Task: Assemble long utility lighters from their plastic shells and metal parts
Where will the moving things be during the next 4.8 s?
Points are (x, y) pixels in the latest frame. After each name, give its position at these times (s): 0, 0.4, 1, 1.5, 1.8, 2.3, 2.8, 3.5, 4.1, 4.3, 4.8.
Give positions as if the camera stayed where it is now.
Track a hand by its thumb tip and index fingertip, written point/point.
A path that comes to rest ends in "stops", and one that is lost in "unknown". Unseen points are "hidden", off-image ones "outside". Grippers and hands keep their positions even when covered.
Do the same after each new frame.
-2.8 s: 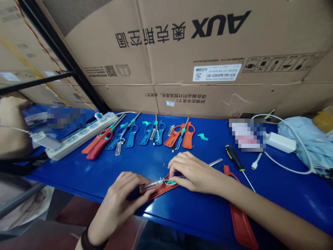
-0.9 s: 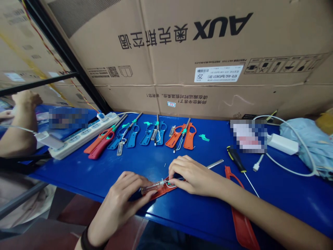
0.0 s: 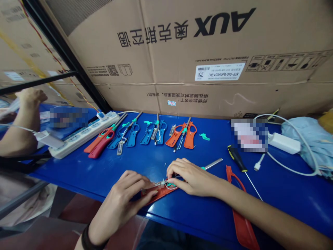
clear plastic gas tank: (153, 187) (156, 186) (156, 187) (155, 189) (157, 192) (151, 199) (151, 198) (158, 194) (159, 195) stops
left hand: (153, 193)/(157, 189) (154, 192)/(155, 190) (154, 192)/(156, 189) (157, 195)/(157, 190) (156, 198)/(157, 191) (150, 207)/(154, 193) (149, 207)/(155, 195) (148, 206)/(159, 193) (153, 202)/(160, 195) (151, 203)/(158, 197) (150, 209)/(157, 202)
right hand: (170, 182)/(171, 183) (169, 182)/(171, 182) (169, 182)/(171, 183) (169, 181)/(171, 181) (173, 175)/(175, 175) (162, 196)/(154, 197) (160, 220)/(153, 193) (177, 201)/(166, 190) (174, 190)/(173, 190) stops

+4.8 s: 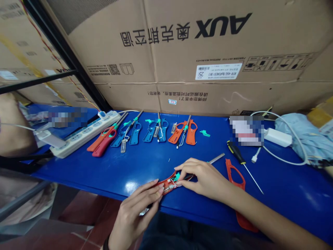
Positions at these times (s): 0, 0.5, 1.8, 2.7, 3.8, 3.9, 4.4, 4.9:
open orange lighter body with metal tube and green trigger: (177, 178) (177, 179) (179, 178) (189, 166) (198, 174) stops
clear plastic gas tank: (165, 190) (168, 190) (169, 190) (180, 174) (194, 191) stops
orange plastic shell cover: (239, 189) (239, 189) (239, 189) (243, 191) (222, 141) (222, 142) (225, 143) (218, 140)
left hand: (157, 201)/(164, 193) (157, 205)/(168, 196) (162, 195)/(168, 187) (179, 177)/(179, 175) (192, 193)/(190, 192) stops
right hand: (180, 181)/(180, 184) (181, 181)/(180, 184) (181, 182)/(180, 184) (240, 187)/(235, 171) (208, 146)/(214, 145) (210, 146)/(214, 145) (207, 147)/(217, 145) (206, 148)/(215, 144)

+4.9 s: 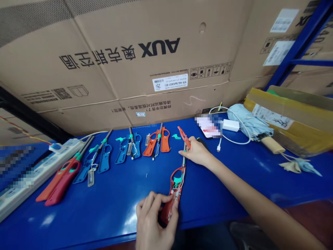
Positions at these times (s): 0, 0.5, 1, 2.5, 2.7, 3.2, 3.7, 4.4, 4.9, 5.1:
open orange lighter body with metal tube and green trigger: (177, 181) (178, 181) (177, 180) (175, 180) (168, 180) (145, 186) (147, 186) stops
clear plastic gas tank: (175, 200) (175, 200) (174, 199) (173, 197) (162, 196) (135, 200) (135, 197) stops
orange plastic shell cover: (187, 142) (188, 144) (191, 147) (186, 148) (190, 143) (173, 160) (173, 165) (169, 168) (165, 170) (162, 171)
left hand: (174, 204)/(173, 201) (175, 203)/(173, 202) (175, 203)/(172, 202) (174, 202)/(172, 200) (164, 201)/(161, 197) (132, 210)/(135, 199) (129, 204)/(135, 195) stops
right hand: (180, 152)/(187, 146) (181, 150)/(188, 146) (180, 161)/(187, 152) (176, 159)/(184, 153) (181, 157)/(186, 150) (170, 176)/(169, 171) (173, 173)/(170, 172) (170, 173)/(170, 173) (168, 172)/(171, 175) (167, 172)/(168, 175)

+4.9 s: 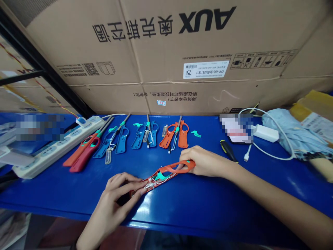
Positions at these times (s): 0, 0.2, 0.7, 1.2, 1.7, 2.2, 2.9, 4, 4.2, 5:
open orange lighter body with metal tube and green trigger: (161, 178) (162, 177) (161, 178) (161, 177) (162, 177) (165, 180) (167, 182) stops
clear plastic gas tank: (149, 185) (149, 186) (148, 186) (149, 186) (150, 187) (153, 190) (155, 190) (155, 190) (155, 190) (152, 193)
orange plastic shell cover: (183, 167) (179, 167) (180, 166) (183, 166) (187, 166) (191, 167) (193, 161) (191, 175) (190, 175) (194, 172)
left hand: (142, 192)/(148, 183) (144, 193)/(149, 184) (143, 192)/(149, 183) (143, 193)/(149, 183) (144, 193)/(151, 183) (145, 195)/(152, 184) (147, 195)/(156, 185) (149, 195)/(156, 185) (148, 195)/(156, 186) (148, 196)/(152, 182)
right hand: (184, 169)/(188, 173) (183, 169)/(184, 172) (185, 167)/(187, 170) (187, 165)/(185, 171) (182, 170)/(182, 171) (187, 174)/(186, 173) (187, 177)/(187, 175) (193, 177)/(199, 178) (193, 177)/(198, 178) (186, 191)/(180, 170)

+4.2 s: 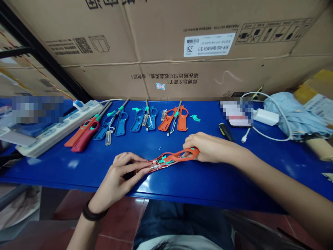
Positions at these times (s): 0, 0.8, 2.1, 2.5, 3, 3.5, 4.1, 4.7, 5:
open orange lighter body with metal tube and green trigger: (164, 162) (166, 162) (160, 167) (162, 168) (162, 168) (162, 168) (160, 166) (164, 164) (164, 163)
clear plastic gas tank: (153, 167) (151, 169) (145, 172) hidden hidden hidden hidden hidden hidden
orange plastic shell cover: (187, 155) (191, 150) (160, 162) (142, 149) (154, 159) (157, 162) (156, 163) (159, 163) (160, 163)
left hand: (148, 171)/(154, 164) (147, 172)/(151, 161) (136, 181)/(133, 162) (144, 175)/(141, 152) (146, 175)/(143, 155) (143, 183)/(138, 157) (143, 177)/(147, 162) (145, 176)/(151, 161) (146, 175)/(151, 163)
right hand: (190, 156)/(195, 157) (183, 166)/(178, 149) (151, 181)/(146, 161) (132, 151)/(139, 131) (155, 156)/(160, 155) (166, 153)/(170, 157) (163, 154)/(166, 156) (174, 169)/(164, 153) (174, 166)/(166, 154)

